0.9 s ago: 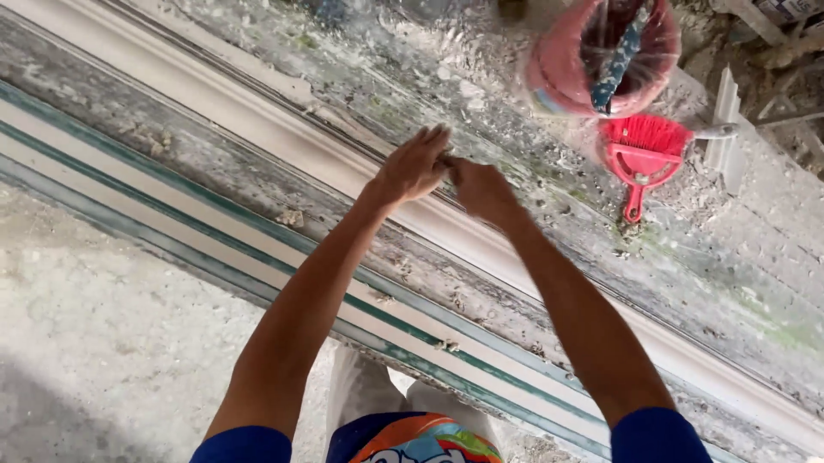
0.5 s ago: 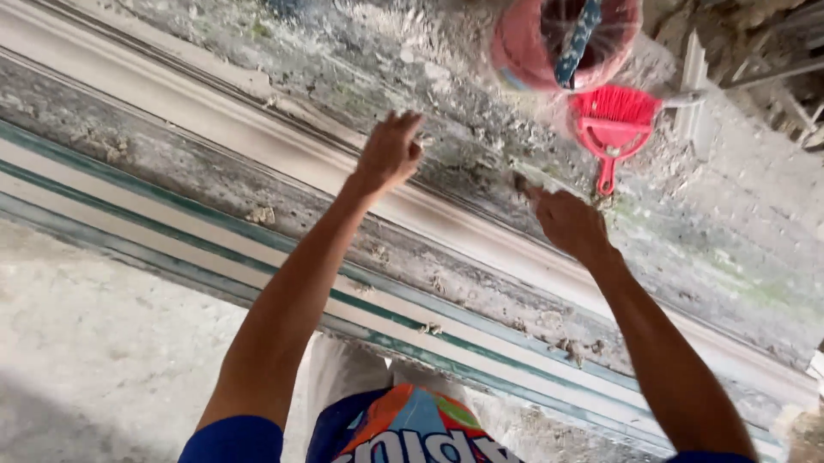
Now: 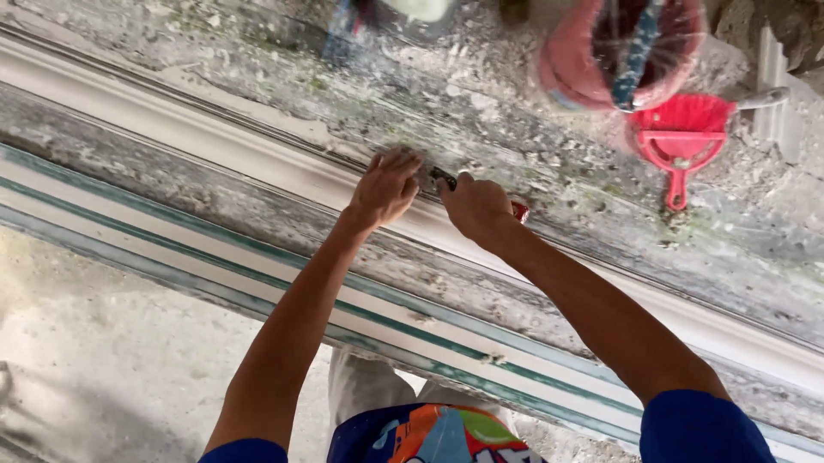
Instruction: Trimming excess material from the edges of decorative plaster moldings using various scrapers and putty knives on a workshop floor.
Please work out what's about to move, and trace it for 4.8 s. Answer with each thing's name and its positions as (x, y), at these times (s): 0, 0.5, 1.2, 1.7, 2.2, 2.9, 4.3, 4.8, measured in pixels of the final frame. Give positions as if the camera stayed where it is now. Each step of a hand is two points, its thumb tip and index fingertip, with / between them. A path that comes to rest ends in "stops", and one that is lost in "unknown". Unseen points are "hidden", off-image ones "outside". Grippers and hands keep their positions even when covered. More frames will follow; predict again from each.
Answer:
putty knife with red and black handle: (451, 183) (345, 117) (471, 200) (307, 130) (213, 62) (150, 63) outside outside
left hand: (415, 179)/(423, 161) (335, 101)/(338, 67) (289, 131)/(299, 109) (254, 124)/(265, 94) (172, 37)/(184, 1) (125, 75)/(137, 52) outside outside
right hand: (461, 206)/(440, 182) (345, 135)/(349, 134) (471, 217)/(461, 199) (318, 149)/(290, 123) (208, 74)/(222, 80) (154, 80)/(138, 62) outside (16, 1)/outside

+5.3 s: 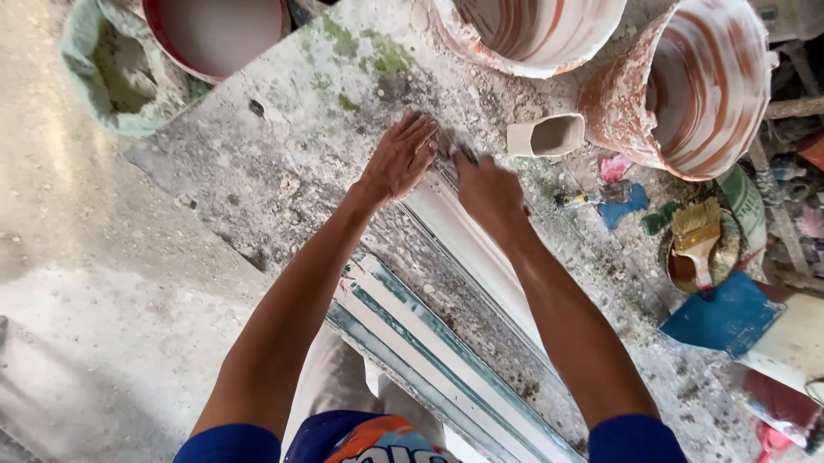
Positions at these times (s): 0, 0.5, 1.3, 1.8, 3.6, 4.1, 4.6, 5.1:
putty knife with red and black handle: (465, 154) (477, 148) (286, 259) (204, 136) (226, 203) (330, 348) (391, 388) (337, 346)
left hand: (436, 143)/(441, 125) (366, 189)/(365, 162) (196, 316)/(173, 295) (128, 123)/(144, 116) unknown
right hand: (459, 173)/(452, 157) (471, 162)/(464, 147) (304, 283)/(295, 262) (204, 160)/(208, 155) (193, 210)/(231, 182) (322, 365)/(336, 340) (380, 402)/(386, 393) (329, 366)/(333, 351)

